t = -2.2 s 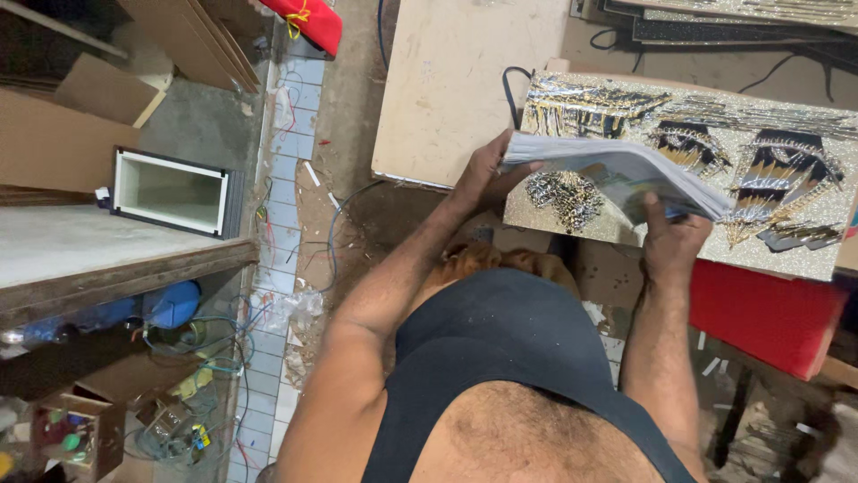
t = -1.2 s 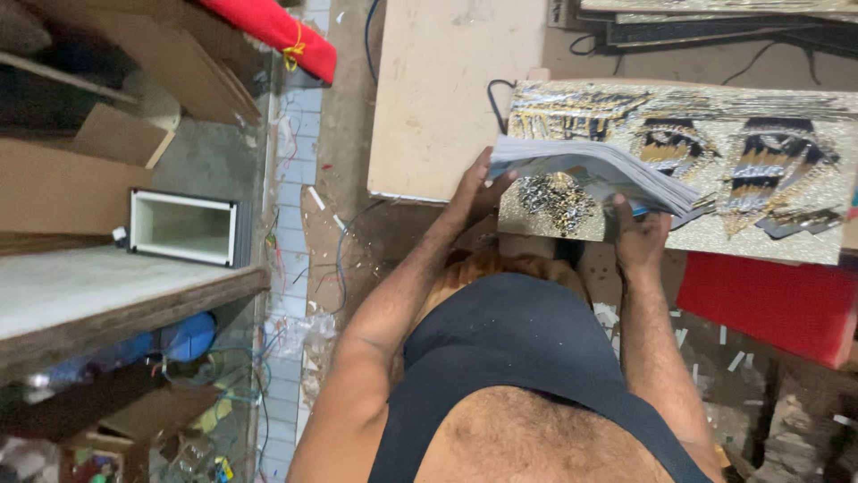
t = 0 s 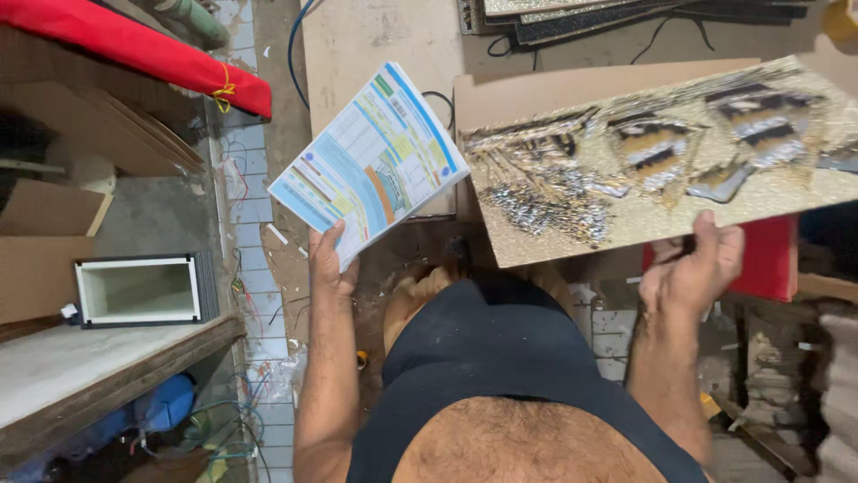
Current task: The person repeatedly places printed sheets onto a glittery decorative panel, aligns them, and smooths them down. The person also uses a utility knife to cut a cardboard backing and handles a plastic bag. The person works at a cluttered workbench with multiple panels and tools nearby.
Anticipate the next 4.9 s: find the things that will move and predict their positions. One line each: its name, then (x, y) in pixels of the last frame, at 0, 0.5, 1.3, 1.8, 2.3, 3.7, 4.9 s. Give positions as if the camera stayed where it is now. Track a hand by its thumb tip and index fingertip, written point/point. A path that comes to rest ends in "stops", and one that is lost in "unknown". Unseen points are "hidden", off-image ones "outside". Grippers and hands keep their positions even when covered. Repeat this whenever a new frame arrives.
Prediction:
stack of printed sheets: (371, 164) (363, 172) (357, 187) (393, 174) (430, 161) (433, 183) (528, 173)
glitter panel with sailboats and trees: (576, 91) (576, 91) (609, 129) hidden hidden (637, 143) (637, 143)
blue and white printed sheet: hidden hidden hidden hidden hidden (579, 141) (529, 169)
left hand: (342, 224)/(330, 197) (335, 237)/(320, 211) (334, 253)/(326, 231) (360, 235)/(351, 210) (390, 217)/(377, 191) (419, 247)/(392, 230) (473, 187)/(466, 176)
right hand: (707, 209)/(708, 219) (598, 138)/(597, 123) (489, 201)/(489, 183) unknown

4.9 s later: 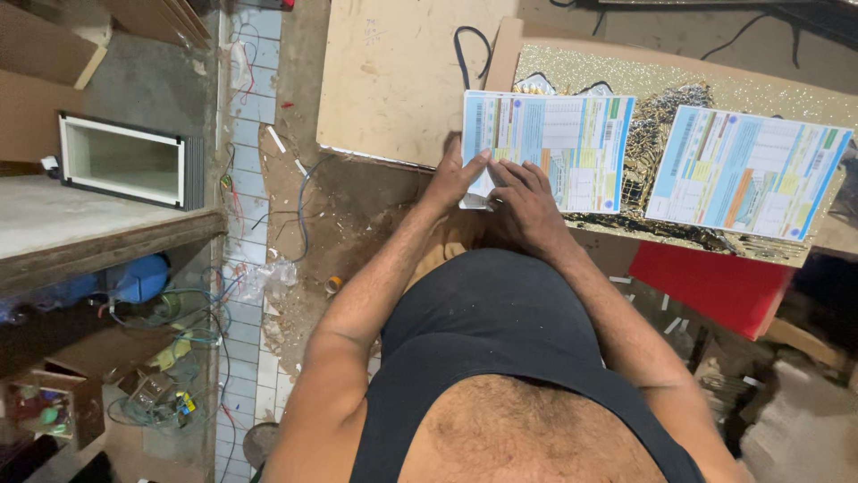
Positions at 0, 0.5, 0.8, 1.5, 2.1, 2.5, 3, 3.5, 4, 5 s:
stack of printed sheets: (547, 153) (542, 153) (543, 152) (488, 153) (544, 150) (547, 155) (553, 155) (578, 165) (562, 164) (427, 96)
glitter panel with sailboats and trees: (664, 154) (664, 154) (664, 154) (664, 154) (664, 154) (664, 154) (664, 154) (664, 154) (664, 154) (683, 159)
blue and white printed sheet: (747, 173) (747, 173) (754, 175) (584, 142) (547, 143) (547, 155) (552, 154) hidden hidden (426, 96)
left hand: (484, 153)/(482, 138) (482, 154)/(484, 145) (489, 158)/(484, 145) (485, 148)/(484, 142) (491, 155)/(483, 144) (479, 144)/(482, 137) (491, 154)/(488, 134) (502, 161)/(502, 135) (496, 159)/(500, 137) (397, 133)/(390, 117)
right hand: (496, 208)/(495, 194) (634, 171)/(674, 162) (668, 188)/(696, 184) (515, 197)/(528, 170) (593, 164)/(623, 144) (612, 196)/(620, 196) (626, 185)/(656, 178) (641, 193)/(635, 179) (605, 185)/(609, 180) (696, 217)/(673, 217)

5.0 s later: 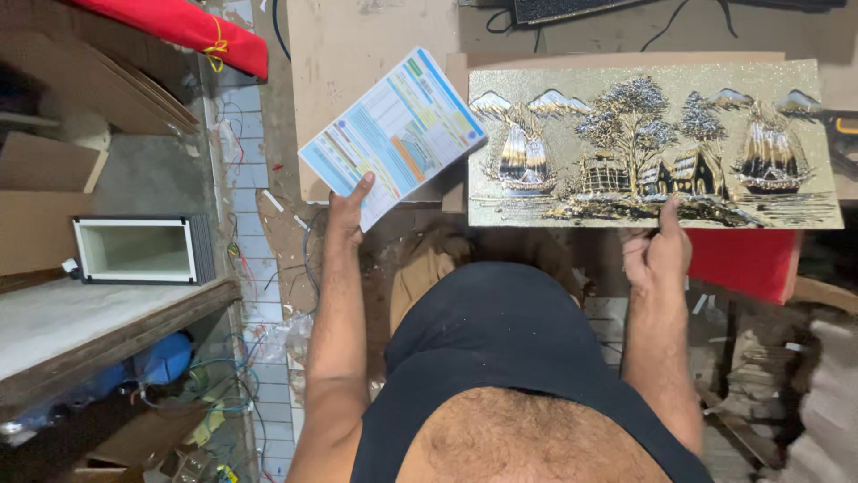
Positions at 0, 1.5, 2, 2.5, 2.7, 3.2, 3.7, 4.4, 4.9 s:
stack of printed sheets: (394, 138) (381, 136) (380, 135) (368, 142) (346, 150) (363, 161) (472, 187) (507, 170) (504, 170)
gold glitter panel with mountain landscape: hidden (587, 143) (607, 143) (620, 142) stops
blue and white printed sheet: (394, 138) (381, 136) (380, 135) (368, 142) (346, 150) (363, 161) (472, 187) hidden hidden
blue and white printed sheet: hidden hidden hidden (551, 157) (547, 159) (546, 156) (576, 113) (502, 171) (506, 170)
left hand: (373, 177)/(365, 164) (367, 177)/(363, 168) (367, 176)/(363, 166) (356, 183)/(347, 169) (341, 198)/(327, 181) (348, 212)/(331, 190) (436, 214)/(434, 201) (460, 185)/(467, 184) (461, 187)/(463, 189)
right hand: (673, 198)/(652, 202) (463, 208)/(440, 197) unknown

